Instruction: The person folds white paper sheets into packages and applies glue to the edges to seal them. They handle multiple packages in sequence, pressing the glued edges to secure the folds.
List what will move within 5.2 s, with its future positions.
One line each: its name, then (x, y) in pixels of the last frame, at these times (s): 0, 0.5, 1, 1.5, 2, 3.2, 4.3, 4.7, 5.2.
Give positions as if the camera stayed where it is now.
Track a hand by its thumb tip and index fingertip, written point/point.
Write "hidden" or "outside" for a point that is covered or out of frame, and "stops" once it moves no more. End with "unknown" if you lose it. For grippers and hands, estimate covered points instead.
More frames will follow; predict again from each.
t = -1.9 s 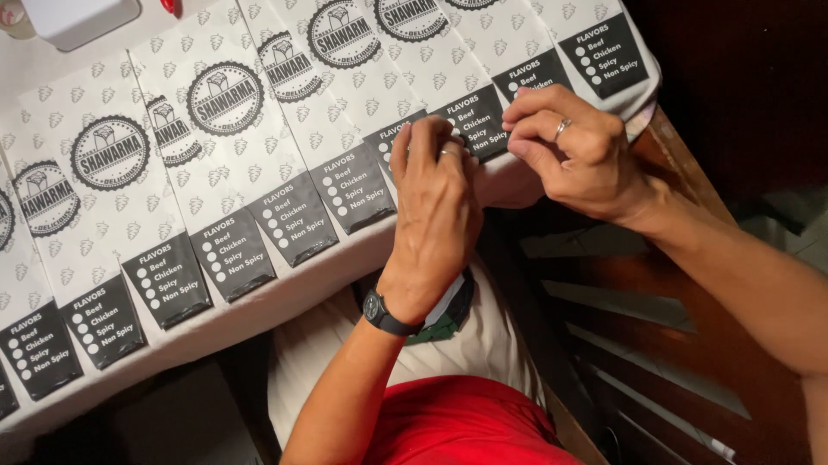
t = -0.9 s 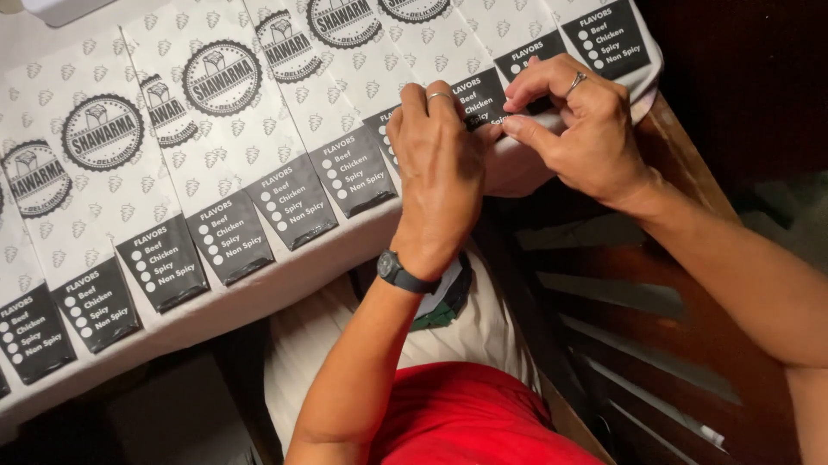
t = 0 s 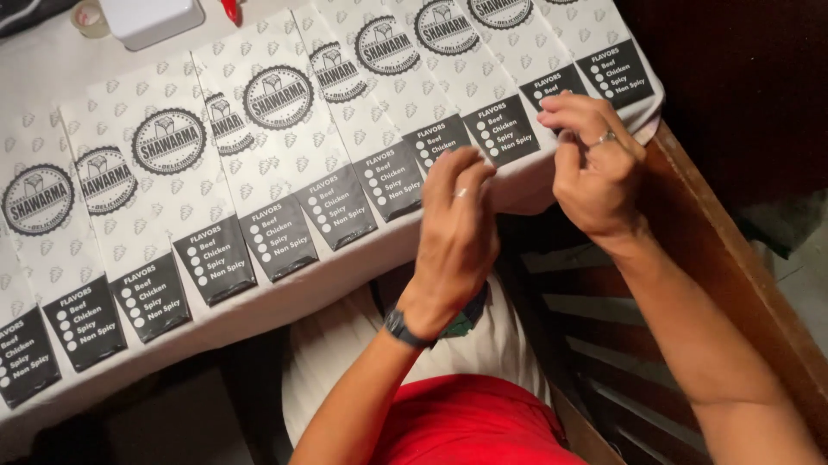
left hand: (476, 193)/(489, 171) (440, 200)/(436, 187) (452, 195)/(442, 195) (442, 186)/(431, 194) (438, 189)/(433, 182) (395, 221)/(391, 218) (393, 212)/(375, 207) (394, 201)/(375, 196) (354, 240)/(354, 219)
right hand: (564, 124)/(539, 125) (511, 155)/(510, 144) (474, 183)/(472, 176) (470, 165)/(486, 171) (469, 158)/(473, 155) (420, 207)/(415, 204) (402, 196)/(418, 183) (403, 182)/(411, 180) (401, 190)/(393, 188)

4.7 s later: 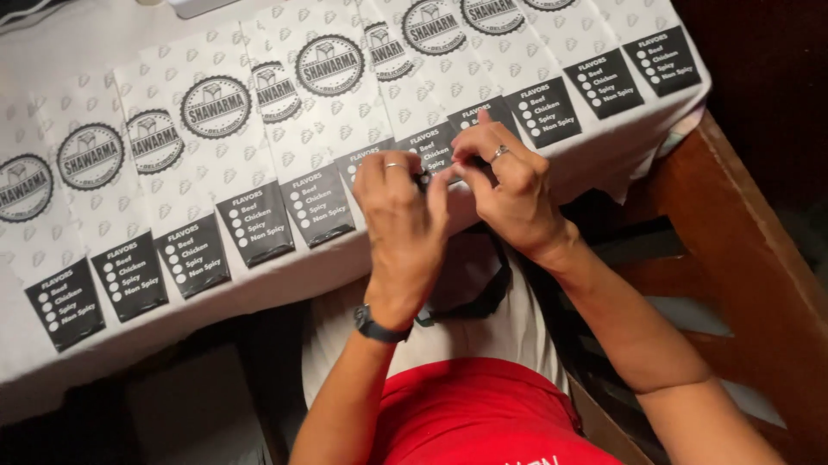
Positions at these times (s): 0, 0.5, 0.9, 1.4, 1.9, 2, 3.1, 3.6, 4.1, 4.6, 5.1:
white shawarma paper package: (340, 94) (340, 94) (345, 100) (349, 96) (348, 96) (346, 98) (272, 134) stops
white shawarma paper package: (285, 120) (285, 120) (285, 120) (285, 120) (285, 120) (285, 120) (285, 120) (282, 119) (285, 121) (278, 126) (192, 159)
left hand: (436, 179)/(418, 173) (398, 213)/(401, 191) (384, 222)/(377, 210) (372, 201)/(366, 202) (364, 209)/(356, 191) (358, 212)/(351, 189) (305, 251)/(295, 234) (312, 246)/(309, 240) (320, 229)/(305, 238) (316, 231)/(300, 221) (301, 257)/(309, 229)
right hand: (447, 160)/(456, 158) (447, 166)/(440, 162) (407, 209)/(404, 200) (414, 185)/(414, 187) (403, 186)/(405, 178) (404, 185)/(403, 176) (430, 202)/(393, 187) (346, 223)/(334, 226) (339, 214)/(356, 221) (338, 217)/(331, 205) (339, 211)/(325, 203)

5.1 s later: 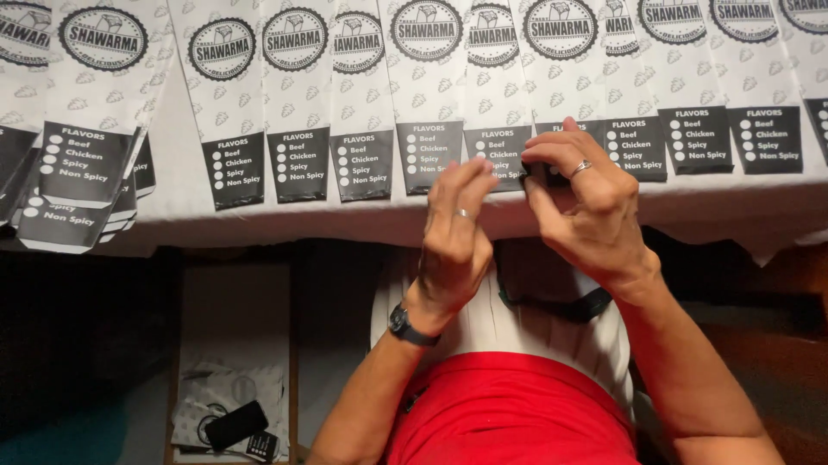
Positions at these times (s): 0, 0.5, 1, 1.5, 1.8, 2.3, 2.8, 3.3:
left hand: (468, 201)/(496, 175) (417, 198)/(416, 180) (420, 190)/(413, 190) (420, 185)/(408, 156) (412, 176)/(399, 149) (410, 180)/(398, 160) (370, 208)/(367, 194) (347, 205)/(344, 196)
right hand: (526, 169)/(524, 155) (455, 191)/(446, 178) (454, 184)/(462, 187) (443, 174)/(451, 165) (452, 179)/(451, 167) (442, 179)/(451, 170) (471, 195)/(441, 170) (386, 208)/(384, 196)

